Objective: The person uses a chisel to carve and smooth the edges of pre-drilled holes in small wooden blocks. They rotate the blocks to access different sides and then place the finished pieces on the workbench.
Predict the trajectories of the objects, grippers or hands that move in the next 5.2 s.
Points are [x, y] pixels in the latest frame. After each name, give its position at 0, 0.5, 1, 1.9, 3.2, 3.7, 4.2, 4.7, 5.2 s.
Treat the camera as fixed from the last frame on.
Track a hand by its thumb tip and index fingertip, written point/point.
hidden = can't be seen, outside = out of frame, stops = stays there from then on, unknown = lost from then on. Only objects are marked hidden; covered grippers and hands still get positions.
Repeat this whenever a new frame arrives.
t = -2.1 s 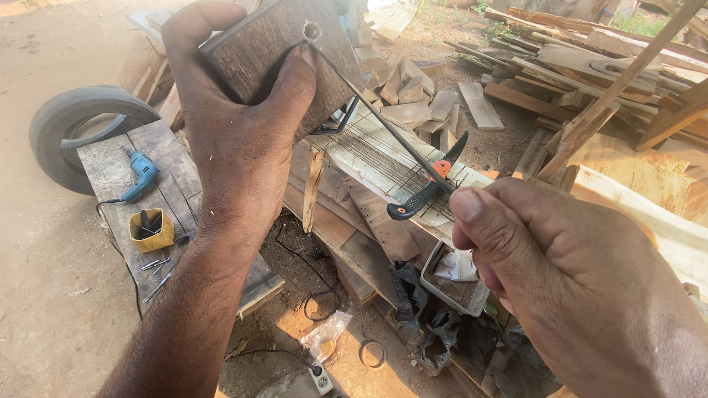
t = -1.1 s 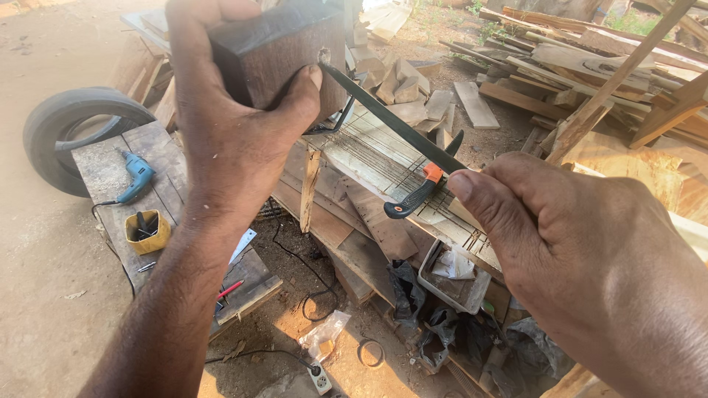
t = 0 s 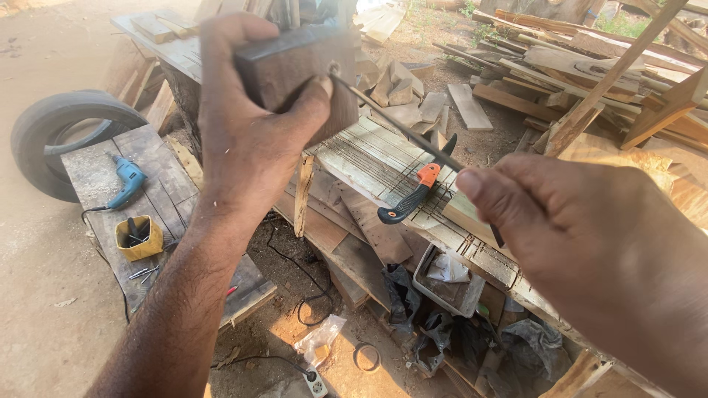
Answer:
dark wooden block with two holes: [301, 80] [306, 72] [300, 94] [300, 85] [302, 75] [307, 78] [317, 82] [321, 101] [408, 132]
black-handled carving knife: [426, 146] [433, 139] [453, 113] [420, 134] [427, 152] [456, 114] [436, 153] [417, 138] [498, 101]
left hand: [317, 94]/[264, 37] [331, 78]/[274, 28] [322, 78]/[278, 55] [308, 69]/[266, 35] [303, 60]/[265, 29] [303, 58]/[274, 36] [323, 67]/[284, 33] [322, 84]/[291, 66] [389, 115]/[375, 84]
right hand: [490, 199]/[507, 238] [492, 179]/[507, 235] [509, 178]/[526, 212] [489, 205]/[464, 164] [470, 216]/[460, 185] [513, 212]/[486, 160] [496, 229]/[484, 190] [491, 228]/[474, 162] [453, 135]/[462, 165]

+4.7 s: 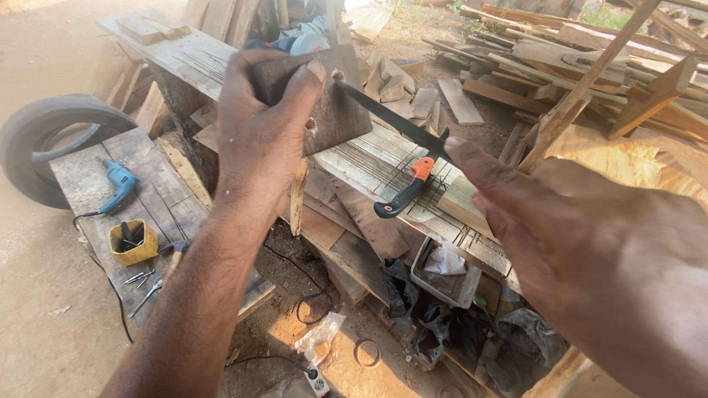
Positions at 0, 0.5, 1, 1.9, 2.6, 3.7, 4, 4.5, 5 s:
dark wooden block with two holes: [315, 97] [404, 126] [468, 93] [389, 52] [372, 37] [430, 159] [509, 144] [575, 155] [678, 256]
black-handled carving knife: [412, 130] [491, 92] [587, 9] [591, 148] [476, 139] [506, 346] outside outside outside
left hand: [317, 80]/[284, 64] [384, 108]/[369, 79] [400, 64]/[427, 55] [345, 53]/[367, 51] [338, 52]/[323, 8] [385, 135]/[395, 153] [466, 128]/[458, 135] [495, 137]/[490, 151] [578, 230]/[571, 243]
right hand: [486, 216]/[468, 152] [447, 126]/[456, 156] [555, 53]/[557, 111] [562, 59]/[550, 55] [526, 199]/[481, 121] outside outside outside outside

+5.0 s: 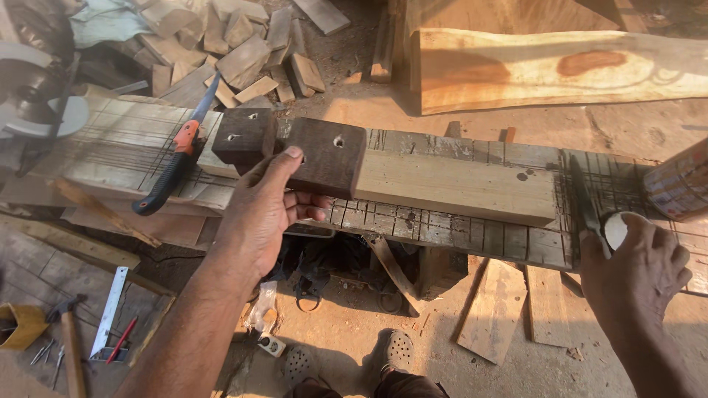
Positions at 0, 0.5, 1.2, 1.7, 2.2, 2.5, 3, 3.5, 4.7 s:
dark wooden block with two holes: [324, 157] [431, 178] [465, 182] [463, 181] [462, 171] [462, 171] [462, 171] [473, 185] [476, 180]
black-handled carving knife: [586, 210] [599, 218] [599, 218] [599, 218] [599, 218] [599, 218] [599, 218] [599, 218] [594, 205]
dark wooden block with two holes: [244, 135] [244, 135] [241, 114] [244, 108] [366, 126] [322, 115] [224, 106] [240, 137] [240, 137]
dark wooden block with two holes: [312, 152] [312, 152] [312, 152] [312, 152] [312, 152] [312, 152] [312, 152] [312, 152] [366, 156]
left hand: [293, 153]/[311, 163] [370, 191]/[367, 176] [198, 112]/[227, 107] [208, 114]/[254, 104] [339, 126]/[371, 134] [287, 106]/[326, 99] [241, 119]/[197, 86] [319, 187]/[302, 114] [382, 184]/[372, 129]
right hand: [585, 235]/[631, 214] [430, 219]/[464, 155] [455, 223]/[496, 168] [459, 221]/[498, 171] [366, 145]/[416, 70] [401, 114]/[404, 28] [447, 218]/[495, 152] [483, 179]/[487, 186] [590, 226]/[610, 223]

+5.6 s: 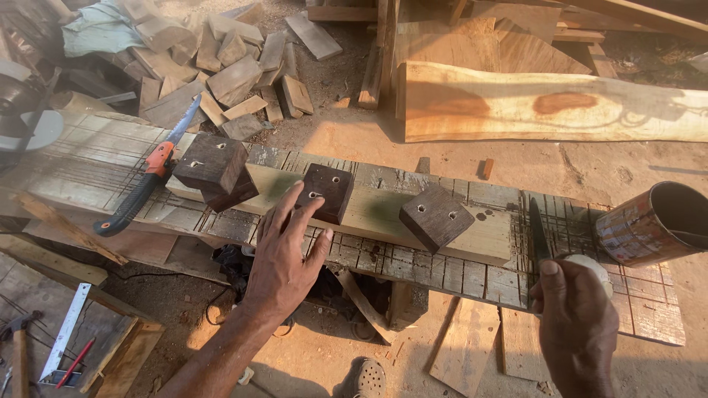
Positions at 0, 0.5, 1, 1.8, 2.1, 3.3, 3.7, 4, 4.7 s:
dark wooden block with two holes: [436, 217] [436, 217] [436, 217] [431, 199] [443, 194] [434, 213] [434, 205] [420, 204] [398, 207]
black-handled carving knife: [540, 245] [545, 269] stops
rusty tin can with a stick in it: [653, 224] [653, 224] [653, 224] [653, 224] [653, 224] [627, 220] [608, 215] stops
left hand: [329, 234]/[316, 201] [300, 258]/[296, 250] [319, 303]/[317, 288] [426, 197]/[398, 185] [384, 176]/[436, 201] [386, 198]/[420, 220] [384, 190]/[422, 211] [371, 191]/[413, 210] [347, 201]/[399, 218]
right hand: [548, 267]/[543, 274] [418, 342]/[424, 341] outside [587, 375]/[582, 371] [636, 273]/[649, 267] [594, 244]/[665, 212] [589, 251]/[638, 219] [605, 265]/[636, 235] [599, 267]/[632, 238]

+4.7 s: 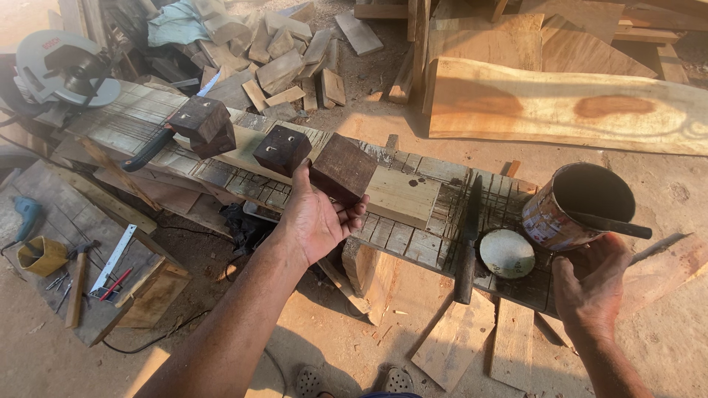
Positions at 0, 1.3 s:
dark wooden block with two holes: [343, 168] [360, 173]
left hand: [299, 158]/[355, 184] [344, 225]/[313, 194]
right hand: [562, 261]/[600, 234] [545, 227]/[608, 195]

